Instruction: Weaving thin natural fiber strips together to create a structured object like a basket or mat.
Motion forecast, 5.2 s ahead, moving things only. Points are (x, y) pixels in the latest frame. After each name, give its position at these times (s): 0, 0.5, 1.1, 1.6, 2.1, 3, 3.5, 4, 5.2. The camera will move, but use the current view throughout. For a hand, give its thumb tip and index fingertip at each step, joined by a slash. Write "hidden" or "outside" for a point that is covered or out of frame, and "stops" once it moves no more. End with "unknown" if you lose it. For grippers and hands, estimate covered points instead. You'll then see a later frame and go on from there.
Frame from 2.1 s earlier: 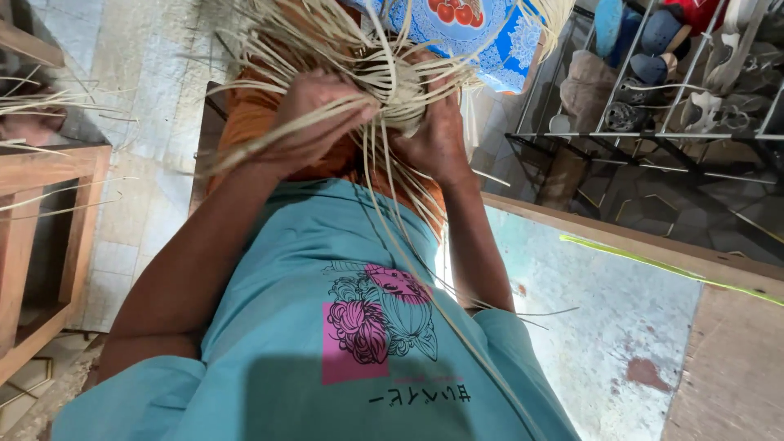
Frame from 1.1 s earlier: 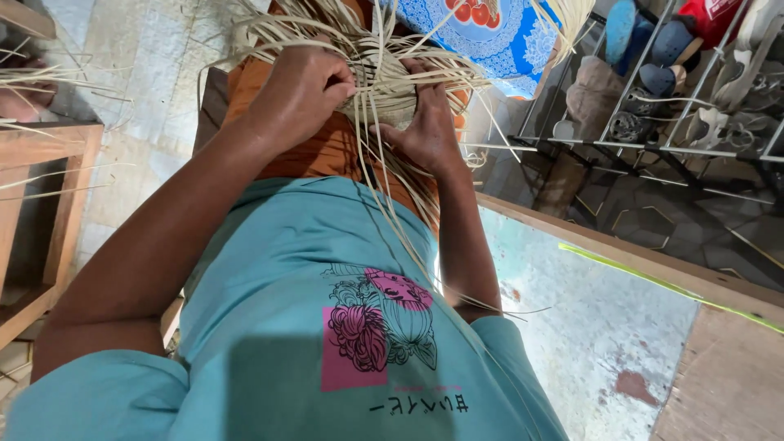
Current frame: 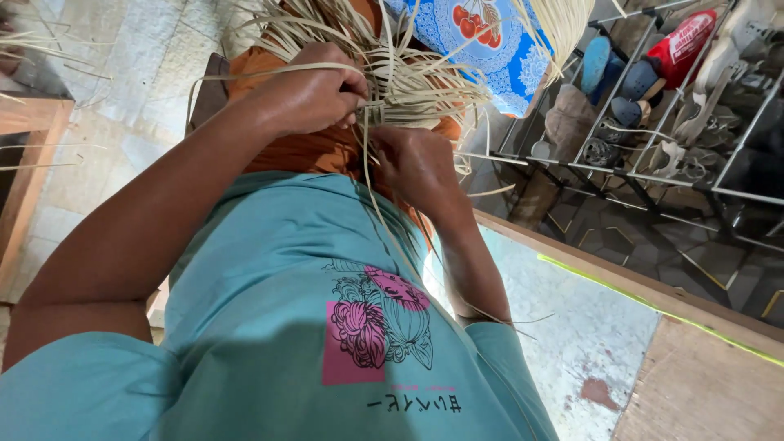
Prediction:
partly woven fiber basket with loose strips: (386, 98) (379, 89) (384, 88) (392, 101) (382, 83) (395, 92) (392, 94) (389, 85) (392, 98)
left hand: (367, 100)/(368, 103) (370, 117)/(369, 110) (375, 109)/(369, 107) (368, 92)/(362, 102) (370, 94)/(357, 108) (366, 93)/(364, 107) (365, 97)/(363, 109) (361, 109)/(357, 121) (368, 108)/(358, 119)
right hand: (386, 151)/(367, 140) (380, 92)/(376, 92) (388, 101)/(401, 120) (516, 92)/(512, 100) (383, 88)/(378, 85) (413, 125)/(405, 122) (375, 132)/(381, 141) (379, 84)/(370, 96) (377, 141)/(390, 158)

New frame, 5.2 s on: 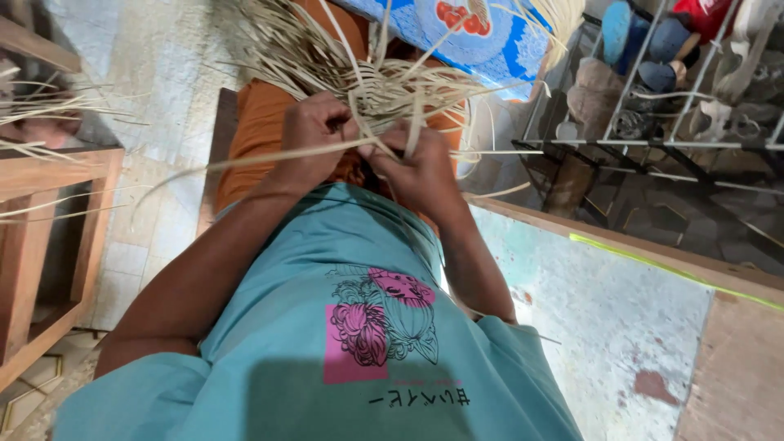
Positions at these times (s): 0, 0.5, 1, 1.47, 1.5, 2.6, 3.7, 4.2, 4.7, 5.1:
left hand: (359, 117)/(352, 129) (361, 109)/(358, 122) (367, 98)/(357, 119) (367, 99)/(366, 102) (367, 98)/(366, 103) (368, 105)/(359, 119) (363, 96)/(361, 114) (366, 89)/(338, 117) (374, 110)/(344, 121) (370, 96)/(355, 88)
right hand: (364, 147)/(379, 162) (381, 140)/(379, 137) (397, 81)/(393, 81) (385, 111)/(386, 94) (385, 111)/(386, 93) (382, 78)/(387, 88) (626, 94)/(606, 83) (681, 324)/(655, 295) (365, 162)/(366, 162) (376, 95)/(375, 81)

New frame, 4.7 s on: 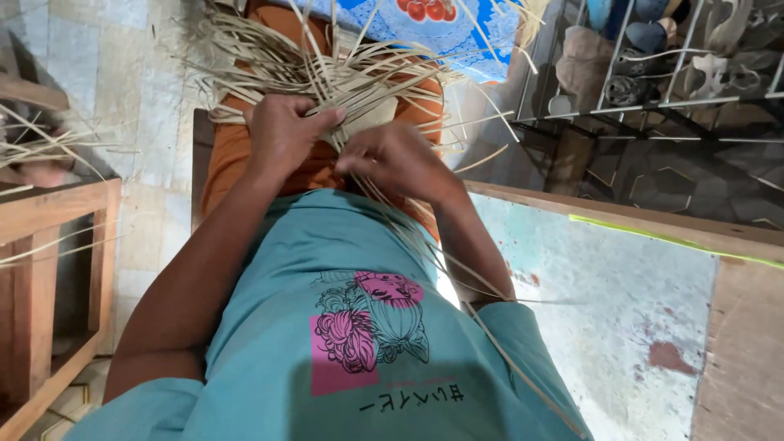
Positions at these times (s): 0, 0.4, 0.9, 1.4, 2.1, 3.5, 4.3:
partly woven fiber basket with loose strips: (349, 100) (334, 99) (339, 94) (356, 107) (355, 111) (339, 124) (324, 123)
left hand: (343, 112)/(316, 127) (336, 99)/(321, 93) (334, 101)/(326, 99) (334, 88)/(309, 133) (328, 104)/(329, 123) (314, 131)/(314, 129) (308, 140)/(313, 143)
right hand: (337, 166)/(338, 167) (340, 97)/(335, 84) (347, 106)/(344, 96) (174, 231)/(187, 221) (217, 227)/(194, 211) (351, 148)/(358, 119) (327, 160)/(320, 157)

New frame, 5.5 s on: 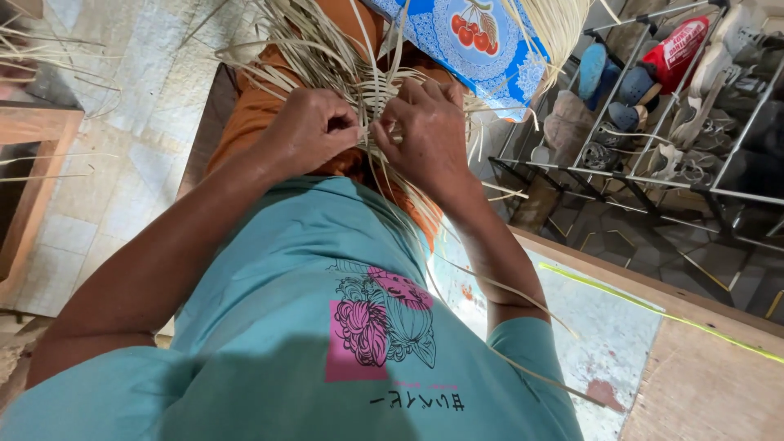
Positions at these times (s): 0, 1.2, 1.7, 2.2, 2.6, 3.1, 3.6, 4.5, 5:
partly woven fiber basket with loose strips: (374, 108) (385, 106) (387, 112) (386, 106) (390, 115) (379, 103) (388, 105) stops
left hand: (362, 130)/(358, 134) (359, 113)/(359, 120) (359, 112)/(362, 115) (361, 115)/(362, 122) (362, 117)/(360, 124) (363, 117)/(363, 116) (364, 115)/(364, 121) (368, 116)/(360, 129) (367, 117)/(351, 127)
right hand: (374, 121)/(390, 127) (370, 142)/(371, 152) (375, 153)/(369, 144) (378, 127)/(375, 137) (397, 81)/(389, 84) (367, 102)/(374, 103) (370, 146)/(374, 150) (381, 99)/(375, 103) (378, 103)/(380, 98)

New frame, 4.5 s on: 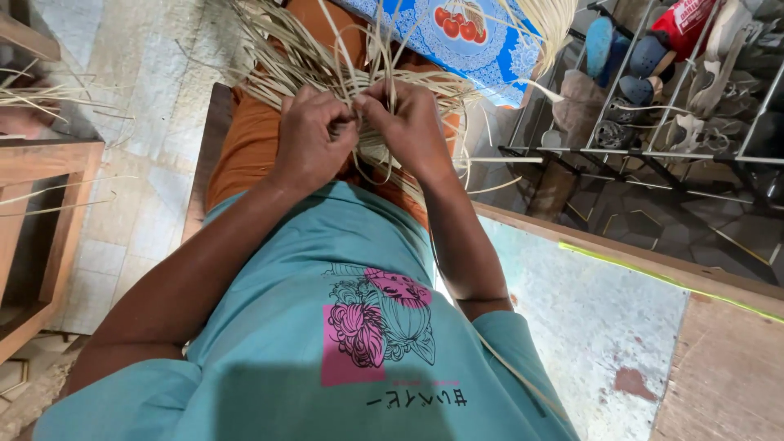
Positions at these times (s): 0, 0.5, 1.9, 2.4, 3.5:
partly woven fiber basket with loose strips: (365, 108) (369, 111) (381, 105) stops
left hand: (353, 119)/(346, 132) (354, 120)/(339, 132) (356, 104)/(346, 132) (367, 99)/(352, 101) (367, 99)/(353, 98)
right hand: (358, 102)/(354, 106) (358, 106)/(359, 100) (428, 112)/(381, 122) (402, 172)/(384, 148) unknown

